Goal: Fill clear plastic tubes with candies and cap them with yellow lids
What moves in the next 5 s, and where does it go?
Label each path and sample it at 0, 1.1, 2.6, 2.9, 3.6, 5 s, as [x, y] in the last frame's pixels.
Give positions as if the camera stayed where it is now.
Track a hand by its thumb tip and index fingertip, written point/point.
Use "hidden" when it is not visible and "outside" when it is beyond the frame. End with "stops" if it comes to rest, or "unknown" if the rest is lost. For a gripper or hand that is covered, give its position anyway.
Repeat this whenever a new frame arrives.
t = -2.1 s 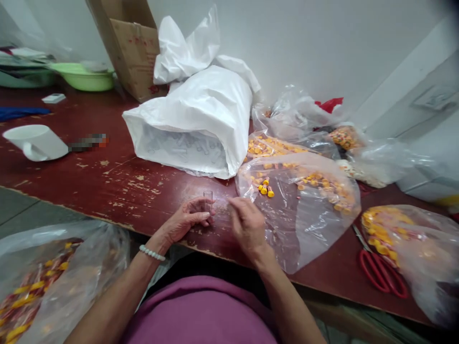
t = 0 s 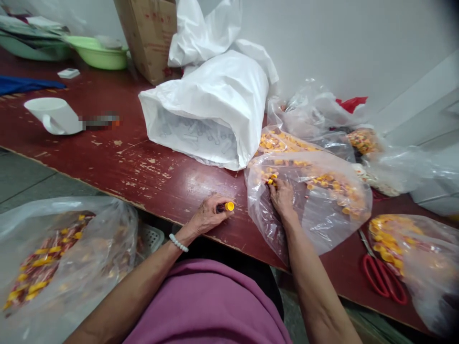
clear plastic tubes: [222, 207] [220, 209] [57, 243] hidden hidden hidden
yellow lid with pink candy: [272, 182] [229, 205] hidden hidden hidden hidden
left hand: [232, 212]/[235, 205] [230, 208]/[235, 203] [53, 251]/[57, 237] unknown
right hand: [272, 184]/[272, 181] [231, 219]/[218, 209] [201, 221]/[199, 211] [203, 220]/[198, 211] [210, 219]/[203, 207] [220, 209]/[223, 195]

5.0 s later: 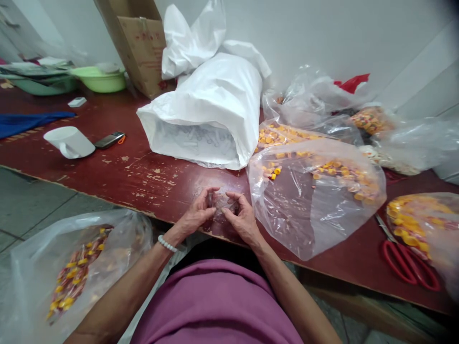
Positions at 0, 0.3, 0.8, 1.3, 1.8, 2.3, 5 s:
clear plastic tubes: [221, 204] [219, 203] [222, 203] [223, 195] [227, 196] [231, 202] [246, 232]
yellow lid with pink candy: hidden hidden hidden hidden hidden [290, 178] [251, 234]
left hand: [218, 211]/[218, 189] [210, 190]/[203, 188] [226, 217]/[233, 202] [232, 200]/[233, 195] [233, 199]/[233, 195] [245, 206]/[242, 201] [250, 240]/[257, 240]
right hand: [224, 209]/[226, 195] [218, 213]/[223, 195] [224, 207]/[230, 190] [274, 178]/[269, 172] [257, 177]/[254, 173] [288, 177]/[288, 173] [243, 191]/[242, 179]

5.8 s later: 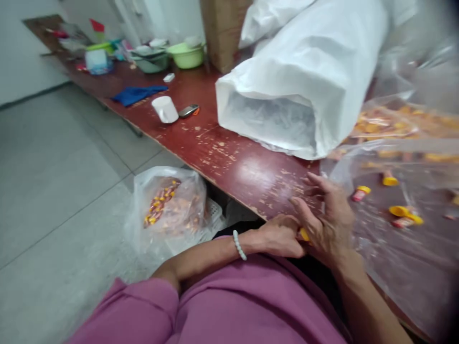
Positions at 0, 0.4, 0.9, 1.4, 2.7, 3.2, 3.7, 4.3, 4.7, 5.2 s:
clear plastic tubes: [298, 234] [176, 199] [169, 189] hidden hidden hidden hidden hidden hidden hidden
yellow lid with pink candy: [304, 234] [174, 192] hidden hidden hidden hidden hidden hidden hidden hidden
clear plastic tubes: hidden hidden hidden hidden [271, 172] [279, 177] [274, 178] [292, 192] [299, 204] [308, 216]
yellow lid with pink candy: [409, 220] [409, 220] [409, 220] [409, 220] [409, 220] [409, 220] [409, 220] [414, 211] [360, 198] [321, 217]
left hand: [297, 248]/[301, 248] [189, 199]/[187, 195] [175, 192]/[166, 184] [254, 129]/[258, 114] [267, 173]/[256, 173] [281, 171]/[275, 162] [288, 189]/[279, 179] [309, 202]/[304, 197] [318, 215]/[317, 212] [323, 228]/[322, 230]
right hand: [289, 198]/[304, 173] [309, 192]/[305, 182] [293, 192]/[287, 187] [293, 195]/[285, 189] [279, 178]/[278, 163] [280, 184]/[282, 171] [282, 199]/[283, 182] [411, 215]/[412, 210] [359, 202]/[362, 192] [380, 192]/[369, 183]

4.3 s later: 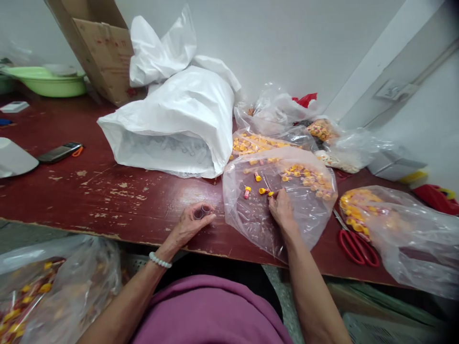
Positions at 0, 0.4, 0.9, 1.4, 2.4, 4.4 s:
clear plastic tubes: [202, 212] [210, 221] [216, 228] [210, 220] [224, 232] [11, 309]
yellow lid with pink candy: [272, 194] [238, 200] [225, 225] [213, 215] [227, 228] hidden
yellow lid with pink candy: [263, 191] [263, 191] [263, 191] [253, 203] [234, 226] hidden
left hand: [215, 216]/[213, 212] [223, 224]/[224, 221] [228, 233]/[228, 235] [225, 227]/[222, 223] [232, 239]/[234, 238] [17, 314]/[5, 306]
right hand: [271, 197]/[271, 194] [237, 204]/[238, 196] [238, 196]/[234, 191] [261, 190]/[254, 183] [234, 195]/[233, 182] [187, 230]/[184, 219]

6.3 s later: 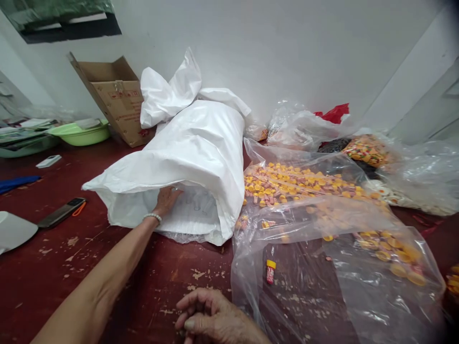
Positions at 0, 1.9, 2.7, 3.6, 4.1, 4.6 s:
clear plastic tubes: hidden hidden [164, 296] [145, 313] [147, 314] [157, 296]
bunch of clear plastic tubes: hidden [196, 238] [194, 273] stops
left hand: [185, 185]/[183, 182] [211, 216]/[213, 207] [168, 303]/[167, 272] [110, 335]/[127, 298] [145, 310]/[141, 285] [158, 310]/[153, 280]
right hand: [184, 333]/[180, 308] [185, 332]/[182, 308] outside unknown

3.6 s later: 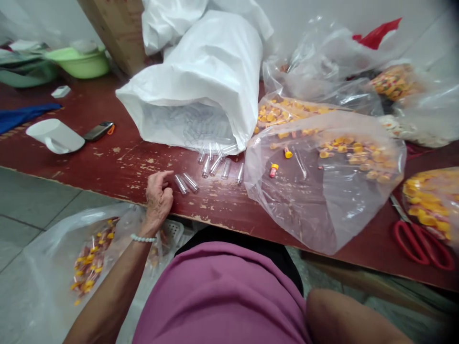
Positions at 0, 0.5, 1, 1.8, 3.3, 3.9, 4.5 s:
clear plastic tubes: [186, 183] [187, 183] [192, 176] [228, 192] [227, 191] [246, 208] [235, 204]
yellow lid with pink candy: [274, 169] [274, 169] [274, 169] [245, 169] [229, 185] [249, 206] hidden
yellow lid with pink candy: [288, 153] [288, 153] [288, 153] [288, 153] [265, 174] [254, 205] hidden
left hand: [167, 188]/[172, 172] [187, 177]/[180, 169] [195, 180]/[187, 167] [236, 206]/[235, 179] [250, 192]/[251, 182] [261, 211]/[257, 217] [245, 191]/[244, 203]

